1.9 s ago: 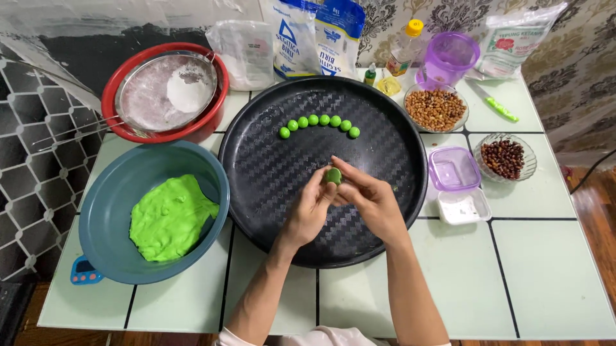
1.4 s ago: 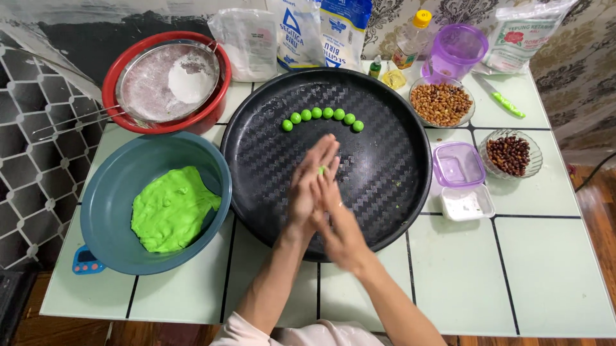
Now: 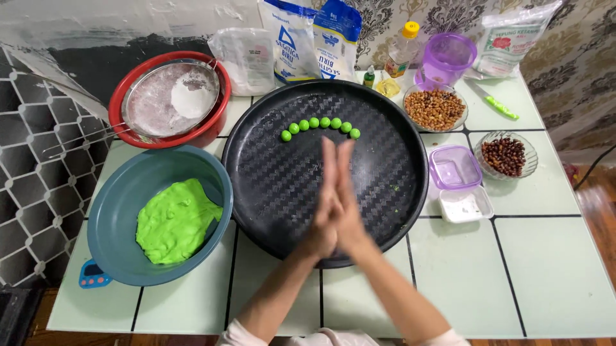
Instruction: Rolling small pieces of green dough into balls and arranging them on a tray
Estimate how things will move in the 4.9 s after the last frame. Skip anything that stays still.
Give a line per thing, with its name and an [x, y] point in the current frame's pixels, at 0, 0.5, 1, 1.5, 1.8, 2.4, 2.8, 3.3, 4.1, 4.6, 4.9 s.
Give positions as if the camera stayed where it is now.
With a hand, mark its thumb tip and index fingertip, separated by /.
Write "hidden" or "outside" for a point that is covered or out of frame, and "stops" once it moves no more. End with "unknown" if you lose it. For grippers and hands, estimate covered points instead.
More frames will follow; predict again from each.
small piece of green dough: hidden [344, 187] [337, 185] [306, 175] [349, 174] [361, 190] [374, 176] [374, 176] [352, 178] [339, 180] [335, 182]
left hand: [337, 211]/[334, 148] [345, 190]/[346, 173] [343, 183]/[345, 170] [300, 173]/[314, 169] [336, 201]/[319, 157] [349, 215]/[336, 189] [344, 221]/[335, 198] [321, 194]/[336, 183] [304, 189]/[321, 180] [343, 190]/[341, 168] [327, 178]/[336, 174]
right hand: [351, 176]/[353, 140] [386, 154]/[381, 132] [337, 194]/[348, 157] [350, 186]/[341, 161] [346, 180]/[349, 152] [361, 189]/[355, 173] [445, 149]/[449, 167] [438, 150]/[441, 163] [369, 180]/[369, 170] [343, 174]/[344, 156] [340, 183]/[334, 168]

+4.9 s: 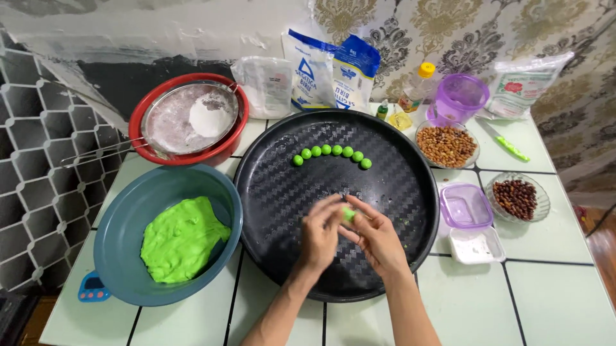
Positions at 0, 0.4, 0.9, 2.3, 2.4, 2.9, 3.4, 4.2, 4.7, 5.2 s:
small piece of green dough: [347, 214] [342, 217] [345, 205] [346, 204] [344, 206] [329, 189] [353, 207] [353, 199] [365, 179] [351, 179]
left hand: [340, 209]/[349, 206] [340, 211]/[350, 207] [330, 206]/[346, 201] [352, 205]/[353, 194] [347, 201]/[349, 196] [327, 192]/[345, 189] [355, 208]/[358, 193] [335, 197]/[344, 172] [337, 179]/[359, 181] [341, 174]/[355, 168]
right hand: [352, 215]/[346, 199] [349, 219]/[346, 197] [359, 208]/[361, 188] [347, 204]/[346, 181] [337, 213]/[338, 184] [355, 204]/[341, 182] [349, 214]/[356, 176] [347, 207]/[350, 177] [372, 184]/[372, 161] [349, 184]/[353, 157]

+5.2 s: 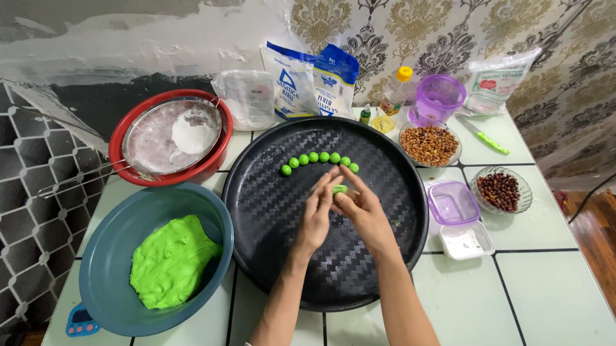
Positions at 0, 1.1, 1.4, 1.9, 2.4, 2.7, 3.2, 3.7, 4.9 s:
small piece of green dough: [339, 189] [346, 192] [349, 202] [315, 183] [341, 196] [340, 189] [321, 187] [341, 200] [346, 192]
left hand: [329, 184]/[342, 176] [332, 191]/[343, 167] [345, 196]/[350, 188] [318, 183]/[320, 173] [348, 199]/[351, 186] [325, 184]/[343, 187] [311, 179]/[326, 176] [339, 197]/[344, 188] [322, 184]/[343, 185]
right hand: [338, 193]/[339, 166] [336, 199]/[343, 164] [338, 208]/[349, 167] [358, 191]/[339, 174] [343, 198]/[346, 171] [347, 196]/[350, 172] [345, 197]/[342, 171] [340, 207]/[347, 173] [357, 197]/[362, 169]

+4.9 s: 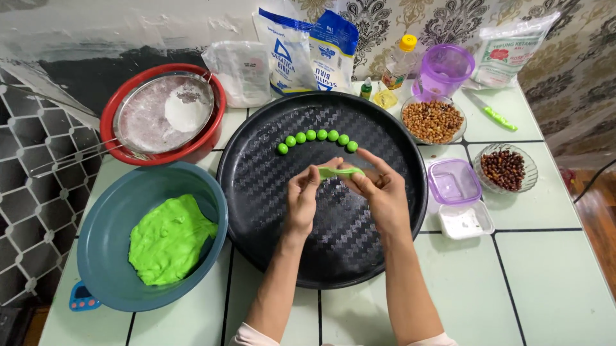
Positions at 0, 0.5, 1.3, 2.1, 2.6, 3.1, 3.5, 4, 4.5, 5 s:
small piece of green dough: [340, 173] [337, 175] [336, 158] [333, 192] [319, 163] [339, 170] [341, 182] [342, 179] [344, 176] [340, 169]
left hand: [315, 165]/[337, 165] [315, 172]/[334, 152] [333, 172]/[340, 160] [330, 187]/[336, 181] [309, 169]/[316, 154] [344, 193]/[341, 161] [347, 193]/[321, 153] [319, 173]/[331, 156] [338, 187]/[340, 160] [319, 167]/[336, 158]
right hand: [351, 178]/[357, 149] [343, 184]/[349, 150] [338, 184]/[335, 152] [327, 196]/[340, 155] [337, 190]/[317, 169] [351, 181]/[350, 157] [338, 186]/[351, 151] [340, 181]/[335, 150] [342, 182]/[351, 148] [347, 172]/[353, 144]

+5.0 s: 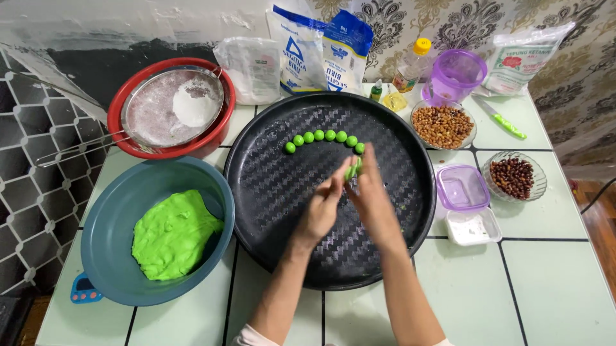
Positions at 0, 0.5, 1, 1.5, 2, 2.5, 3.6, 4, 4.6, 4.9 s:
small piece of green dough: [353, 170] [374, 178] [397, 186] [390, 192] hidden hidden [349, 203] [358, 206] [372, 210] [344, 183]
left hand: [333, 168]/[348, 159] [366, 223]/[377, 184] [404, 269]/[391, 181] [365, 255]/[379, 192] [341, 218]/[362, 189] [357, 225]/[358, 185] [353, 215]/[353, 149] [376, 248]/[371, 175] [374, 213]/[379, 201] [347, 186]/[346, 162]
right hand: [361, 174]/[367, 146] [399, 156]/[405, 122] [439, 149]/[422, 114] [416, 163]/[426, 131] [338, 190]/[383, 133] [376, 169]/[374, 137] [417, 169]/[408, 139] [426, 176]/[411, 136] [413, 178]/[414, 148] [349, 194]/[366, 154]

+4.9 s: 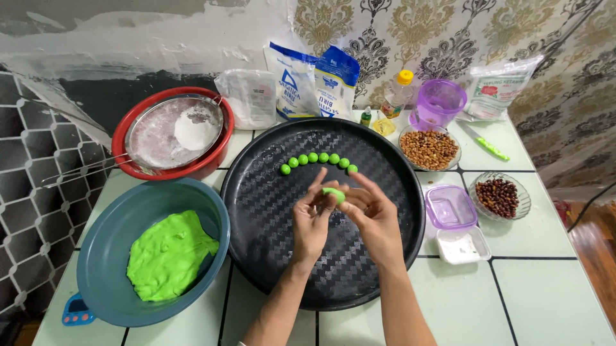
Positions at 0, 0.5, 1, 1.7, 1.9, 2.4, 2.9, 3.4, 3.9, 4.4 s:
small piece of green dough: [334, 195] [339, 175] [345, 194] [325, 182] [329, 194] [352, 198] [333, 187] [331, 206] [316, 208] [300, 210]
left hand: [336, 198]/[336, 176] [340, 192]/[340, 169] [341, 201]/[343, 181] [323, 191]/[326, 168] [320, 184]/[341, 187] [352, 217]/[352, 174] [326, 195]/[338, 175] [327, 202]/[353, 194] [280, 199]/[318, 155] [269, 200]/[315, 154]
right hand: [339, 206]/[354, 169] [338, 203]/[337, 173] [346, 195]/[353, 165] [363, 205]/[357, 166] [359, 194]/[358, 169] [348, 206]/[363, 170] [354, 212]/[349, 171] [367, 191]/[351, 170] [319, 244]/[325, 189] [299, 236]/[320, 185]

